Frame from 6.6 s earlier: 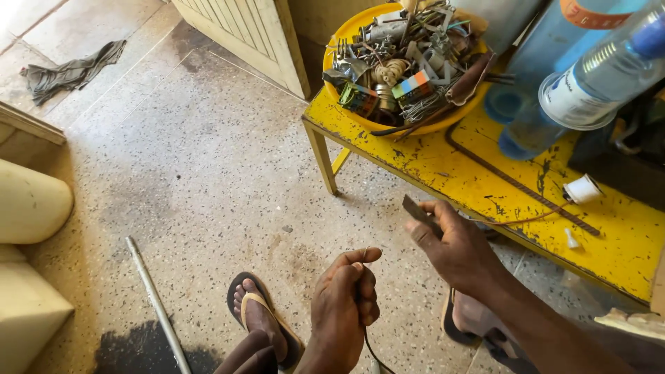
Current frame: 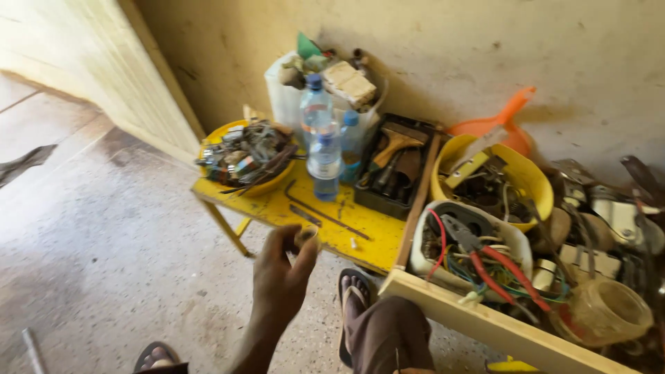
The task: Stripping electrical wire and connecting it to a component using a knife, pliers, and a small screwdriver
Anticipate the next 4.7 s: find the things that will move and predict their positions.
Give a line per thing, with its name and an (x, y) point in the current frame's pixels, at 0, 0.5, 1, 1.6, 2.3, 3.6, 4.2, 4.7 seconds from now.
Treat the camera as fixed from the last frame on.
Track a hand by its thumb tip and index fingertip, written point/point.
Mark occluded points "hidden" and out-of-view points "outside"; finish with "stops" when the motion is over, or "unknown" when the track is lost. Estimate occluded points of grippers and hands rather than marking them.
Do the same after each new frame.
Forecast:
cream bulb holder with brown wire: (306, 238) outside outside outside outside outside outside outside
left hand: (310, 244)/(304, 232) outside outside outside outside outside outside outside

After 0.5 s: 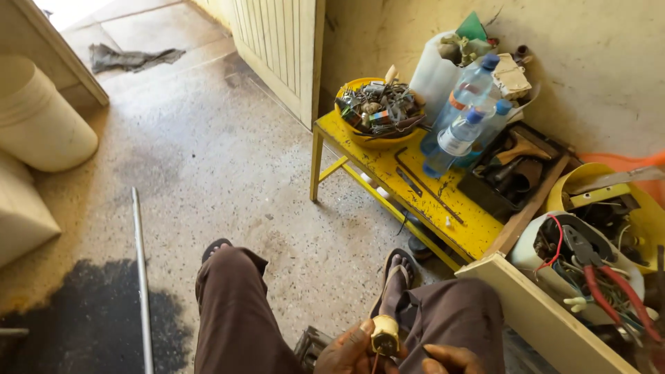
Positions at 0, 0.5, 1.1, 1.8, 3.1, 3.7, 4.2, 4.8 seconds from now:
cream bulb holder with brown wire: (386, 336) (407, 369) outside (411, 366) (402, 366) (401, 365) outside outside
left hand: (357, 314)/(381, 324) (403, 361)/(410, 350) outside/(423, 353) outside/(418, 343) outside/(408, 343) outside/(407, 344) (404, 370)/outside outside
right hand: (431, 358)/(430, 347) (421, 368)/(416, 355) outside/(419, 364) outside/(448, 362) outside outside outside outside

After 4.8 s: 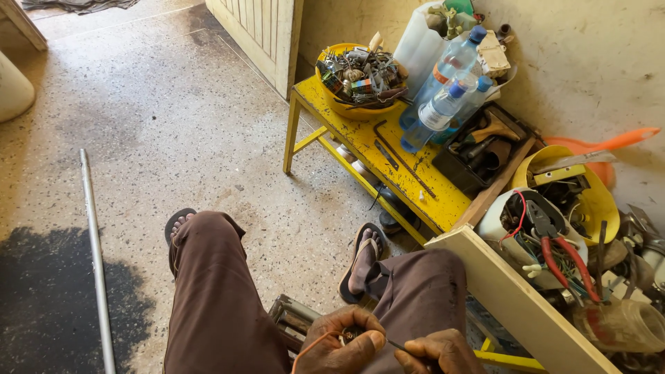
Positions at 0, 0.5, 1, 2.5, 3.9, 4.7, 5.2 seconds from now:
cream bulb holder with brown wire: (352, 337) (355, 344) (353, 341) (369, 328) stops
left hand: (381, 335)/(382, 336) (386, 344)/(384, 346) (380, 340)/(380, 342) (372, 342)/(370, 288) (379, 349)/(370, 297) (381, 348)/(372, 315) (382, 349)/(369, 312)
right hand: (403, 349)/(408, 345) (421, 347)/(413, 365) (392, 355)/(409, 337) (406, 353)/(404, 341) (397, 351)/(394, 348) (396, 344)/(397, 347) (396, 344)/(396, 344)

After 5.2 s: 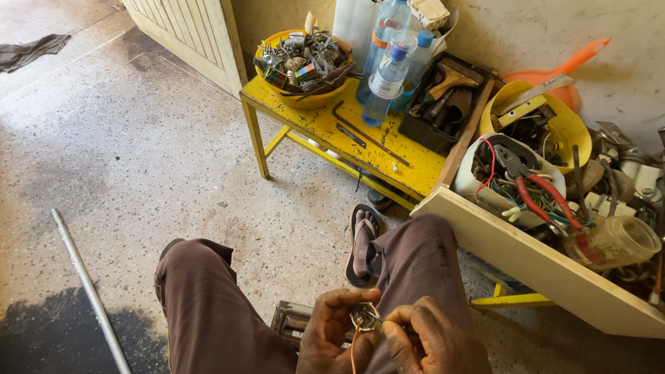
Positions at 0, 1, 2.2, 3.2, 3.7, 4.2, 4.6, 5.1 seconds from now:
cream bulb holder with brown wire: (365, 318) (363, 315) (366, 321) (372, 325) (370, 324) (370, 325) (368, 322) (373, 350)
left hand: (378, 330)/(359, 298) (376, 331)/(351, 287) (378, 339)/(358, 301) (378, 343)/(364, 311) (379, 340)/(364, 312) (380, 338)/(368, 316) (380, 333)/(352, 286) (384, 358)/(366, 308)
right hand: (392, 321)/(393, 321) (392, 324)/(397, 319) (396, 314)/(405, 331) (398, 318)/(396, 316) (394, 319)/(398, 327) (396, 321)/(402, 339) (400, 324)/(394, 323) (412, 337)/(407, 329)

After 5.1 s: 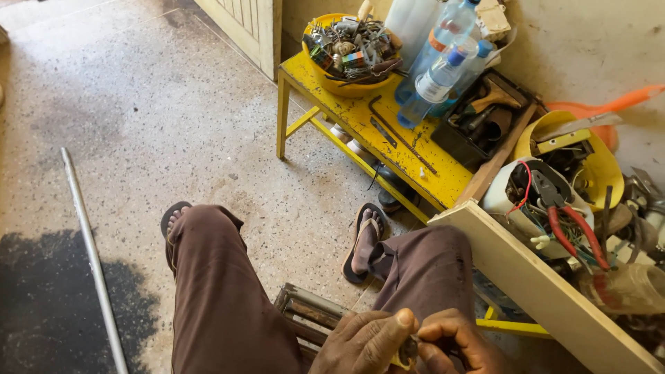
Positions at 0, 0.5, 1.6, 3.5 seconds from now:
cream bulb holder with brown wire: (404, 353) (396, 359) (392, 362) (329, 306)
left hand: (413, 363)/(403, 310) (414, 356)/(403, 305) (409, 373)/(400, 299) (323, 284)/(335, 279)
right hand: (427, 346)/(422, 337) (429, 332)/(428, 344) (421, 338)/(424, 345) unknown

